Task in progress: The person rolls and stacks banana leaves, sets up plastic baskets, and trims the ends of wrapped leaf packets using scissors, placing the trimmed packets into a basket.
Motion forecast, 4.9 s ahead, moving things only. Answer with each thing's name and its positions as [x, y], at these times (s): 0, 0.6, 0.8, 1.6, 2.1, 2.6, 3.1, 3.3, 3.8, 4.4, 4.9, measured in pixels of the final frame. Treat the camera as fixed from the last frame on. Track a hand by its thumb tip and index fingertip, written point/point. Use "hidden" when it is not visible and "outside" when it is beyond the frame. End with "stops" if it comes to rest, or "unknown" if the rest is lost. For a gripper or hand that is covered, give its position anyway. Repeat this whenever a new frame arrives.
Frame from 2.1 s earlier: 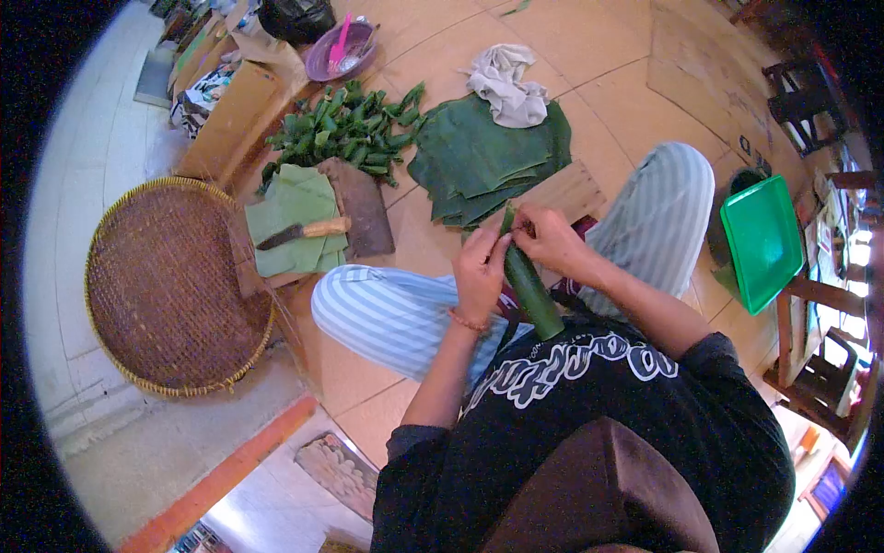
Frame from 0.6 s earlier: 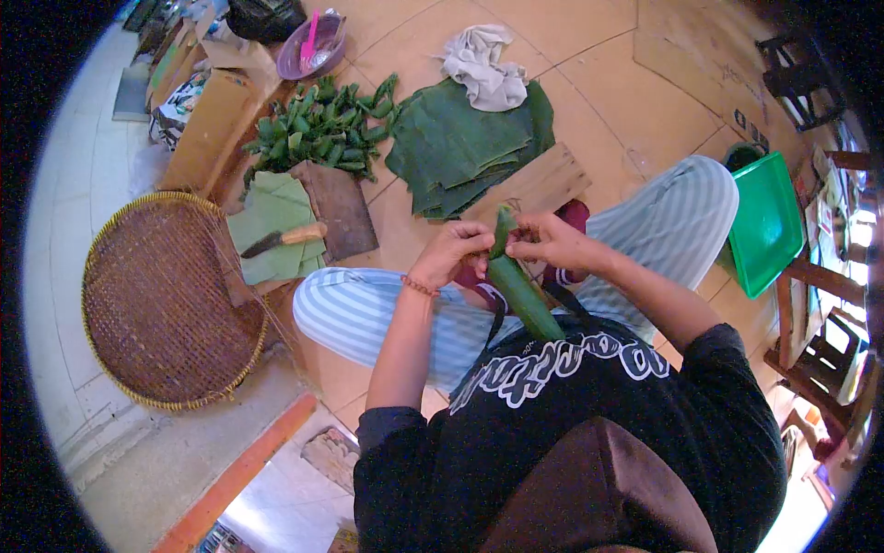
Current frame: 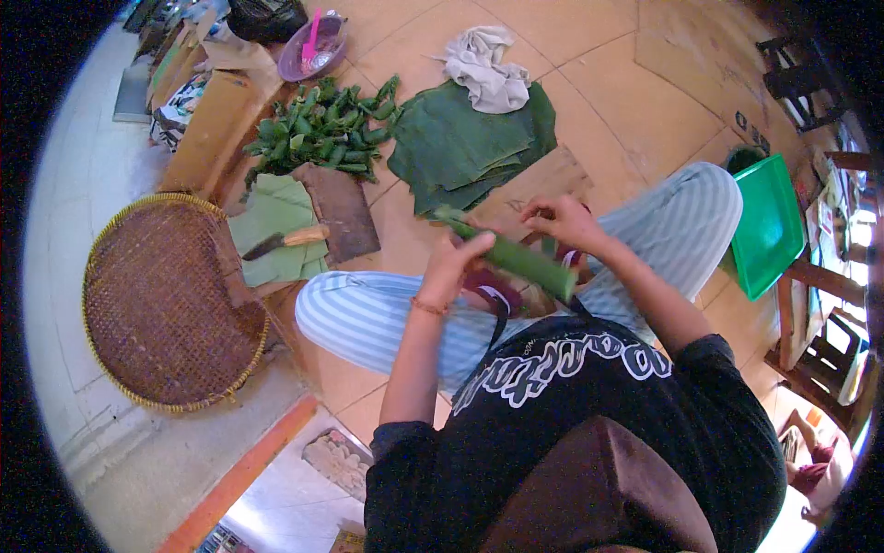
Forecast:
rolled banana leaf: [511, 257] [500, 219] [499, 216] [527, 333] [538, 321] [530, 327] [542, 323] [536, 323] [529, 305] [463, 224] [462, 222]
left hand: [485, 236]/[483, 221] [494, 227]/[481, 207] [500, 219]/[493, 206] [529, 333]/[522, 313] [527, 321]/[527, 313] [523, 318]/[522, 308] [534, 304]/[539, 282] [531, 306]/[539, 298] [528, 302]/[519, 298] [460, 221]/[454, 225] [459, 219]/[454, 220]
right hand: [525, 232]/[523, 223] [512, 220]/[506, 206] [516, 215]/[510, 204] [546, 314]/[541, 308] [547, 302]/[539, 304] [548, 319]/[539, 305] [553, 311]/[547, 299] [546, 313]/[536, 300] [524, 289]/[527, 269] [516, 201]/[522, 198] [528, 189]/[526, 185]

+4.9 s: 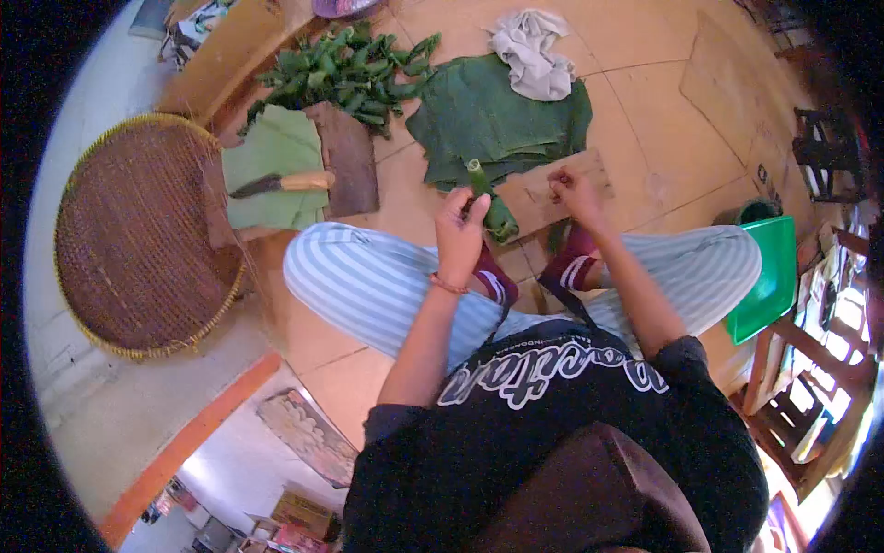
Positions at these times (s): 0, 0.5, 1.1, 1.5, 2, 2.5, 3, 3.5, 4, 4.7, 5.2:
rolled banana leaf: [490, 203] [502, 213] [513, 222] [519, 225] [518, 225] [521, 229] [522, 229] [547, 305] [549, 317] [545, 318] [479, 198]
left hand: [488, 200]/[481, 200] [496, 208]/[489, 208] [503, 214]/[503, 201] [504, 218]/[508, 201] [500, 221]/[508, 202] [507, 226]/[515, 206] [512, 224]/[510, 212] [540, 304]/[534, 299] [540, 315]/[538, 313] [535, 308]/[534, 311] [463, 178]/[457, 177]
right hand: [553, 184]/[552, 179] [522, 211]/[527, 207] [523, 214]/[528, 206] [522, 208]/[525, 201] [523, 216]/[524, 208] [523, 219]/[522, 212] [527, 220]/[529, 214] [557, 298]/[554, 284] [561, 319]/[556, 304] [555, 316]/[543, 303] [564, 205]/[562, 201]

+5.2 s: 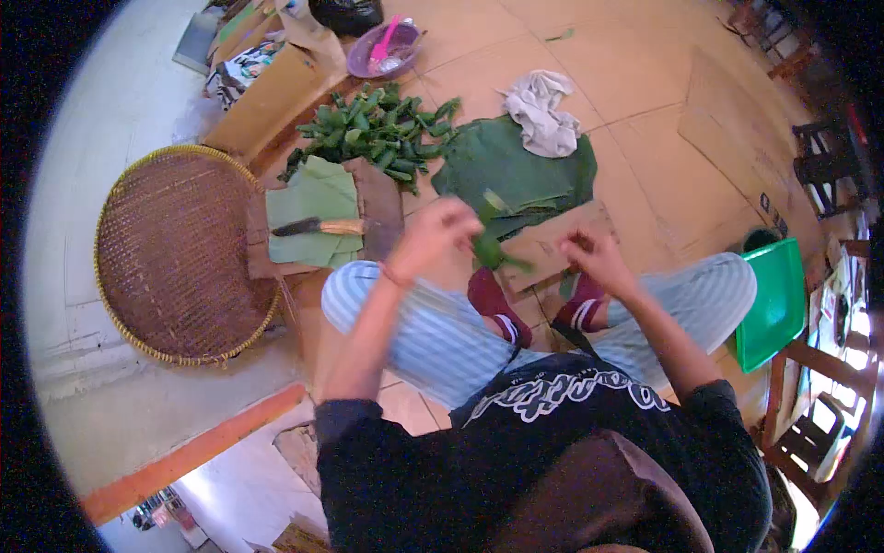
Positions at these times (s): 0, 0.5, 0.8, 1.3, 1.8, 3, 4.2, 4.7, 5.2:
left hand: [476, 225]/[471, 225] [408, 158]/[400, 144] [431, 173]/[423, 161] [438, 186]/[428, 171] [449, 190]/[438, 177] [473, 191]/[463, 174] [370, 242]/[358, 241] [361, 250]/[352, 252] [359, 255]/[354, 257]
right hand: [564, 247]/[563, 244] [560, 249]/[566, 246] [543, 249]/[552, 243] [555, 246]/[559, 243] [553, 252]/[553, 249] [620, 192]/[623, 194] [677, 246]/[677, 244] [666, 266]/[667, 264] [643, 263]/[666, 253]

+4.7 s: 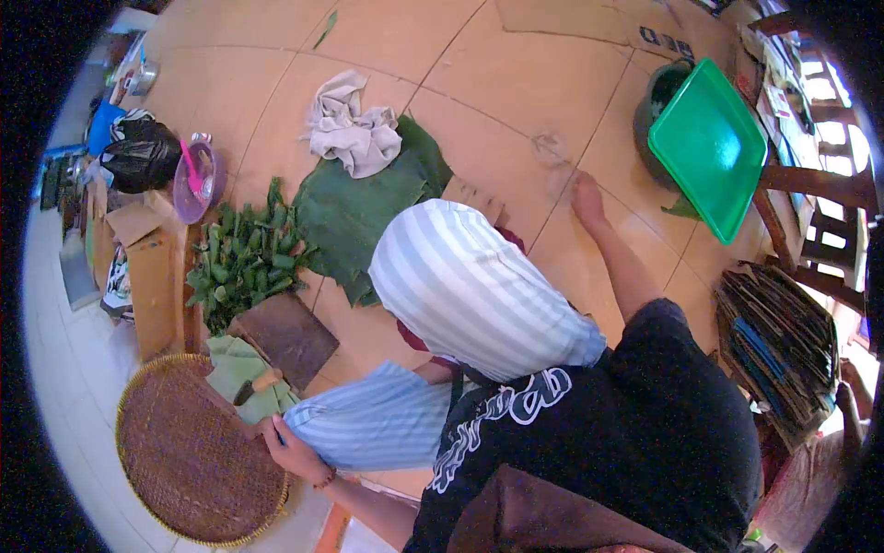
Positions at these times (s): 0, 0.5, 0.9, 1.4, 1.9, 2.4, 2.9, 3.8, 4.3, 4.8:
small light wooden stool: [475, 200] [475, 200] [475, 200] [475, 200] [475, 200] [475, 200] [475, 200] [475, 200] [466, 223] [454, 230]
clear plastic cup: [550, 152] [550, 152] [563, 155] [545, 145] [521, 126] [188, 390] [256, 481] [233, 405] stops
left hand: [277, 419]/[276, 418] [279, 422]/[281, 418] [279, 417]/[278, 415] [278, 417]/[282, 415] [281, 410]/[271, 405] [170, 435]/[161, 403] [240, 511]/[228, 492] [222, 413]/[239, 410] [233, 449]/[232, 446] [352, 440]/[345, 433]
right hand: [575, 186]/[575, 182] [546, 202]/[565, 175] [591, 169]/[589, 167] [558, 149]/[563, 146] [528, 132]/[532, 122] [181, 405]/[157, 356] [225, 490]/[219, 461] [229, 351]/[235, 329] [415, 212]/[411, 200] [425, 271]/[415, 262]

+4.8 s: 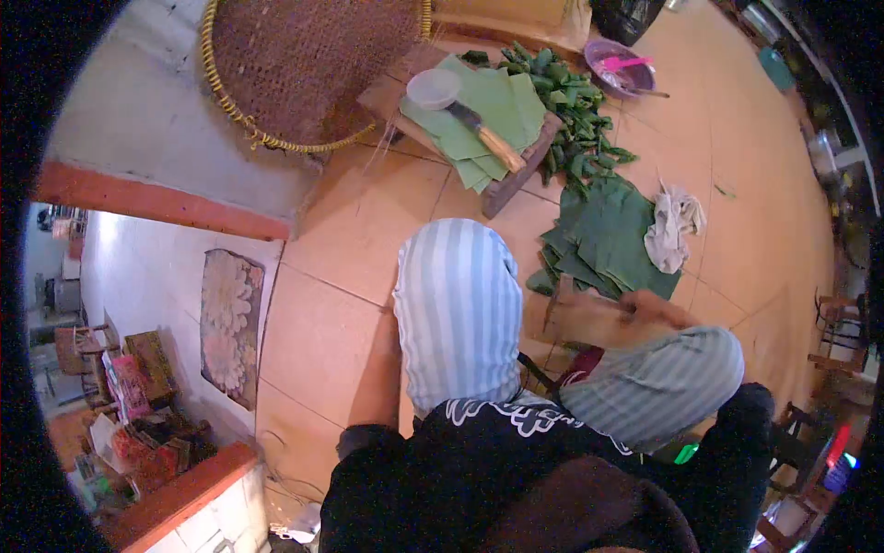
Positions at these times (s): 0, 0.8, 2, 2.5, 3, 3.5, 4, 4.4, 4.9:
stack of dark green banana leaves: [608, 238] [608, 238] [611, 247] [618, 244] [611, 252] [618, 257] [614, 261] [692, 235] [688, 214]
small light wooden stool: [602, 321] [441, 243] [443, 205] [443, 205] [443, 205] [443, 205] [443, 205] [443, 205] hidden
left hand: [431, 260]/[434, 248] [430, 263]/[432, 258] [401, 249]/[405, 245] [597, 223]/[592, 214] [555, 229]/[559, 233] [595, 250]/[590, 247] [599, 269]/[598, 268] [699, 221]/[698, 220] [680, 203]/[668, 208]
right hand: [627, 325]/[623, 312] [454, 253]/[458, 244] [625, 284]/[613, 283] [630, 270]/[626, 270] [605, 283]/[607, 285] [609, 286]/[608, 287] [604, 300]/[606, 295] [714, 280]/[715, 272] [710, 247]/[707, 252]

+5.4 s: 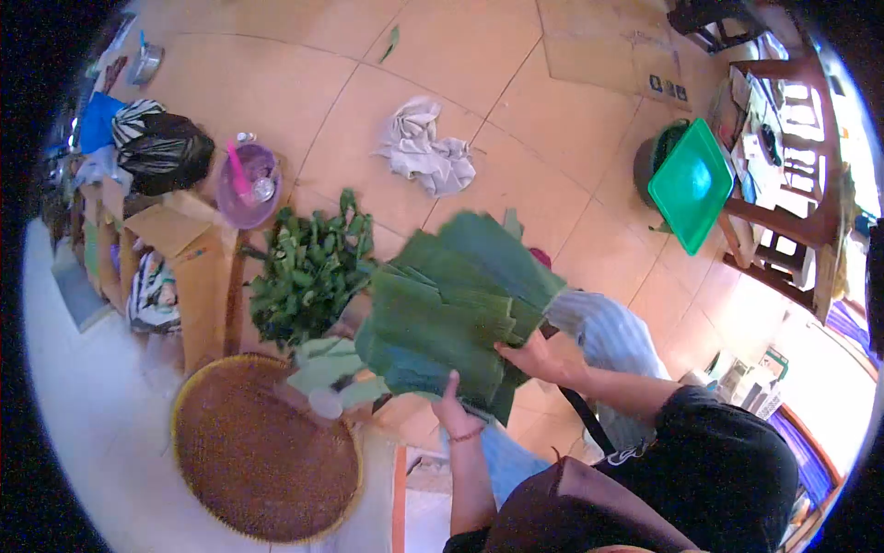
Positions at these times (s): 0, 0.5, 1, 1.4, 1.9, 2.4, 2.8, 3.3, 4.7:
stack of dark green banana leaves: [456, 307] [548, 458] [722, 482] [752, 466] [787, 433] [790, 428] [807, 402] [788, 384] hidden
left hand: [458, 375]/[449, 366] [501, 509]/[499, 486] [688, 525]/[669, 497] [757, 477]/[749, 471] [796, 433]/[786, 436] [805, 419]/[796, 417] [823, 387]/[815, 385] [801, 371]/[794, 374] [792, 350]/[788, 347]
right hand: [496, 343]/[496, 322] [613, 514]/[620, 474] [710, 517]/[714, 492] [736, 493]/[739, 478] [768, 454]/[767, 448] [776, 442]/[777, 439] [795, 416]/[794, 417] [781, 393]/[778, 393] [744, 391]/[735, 389]

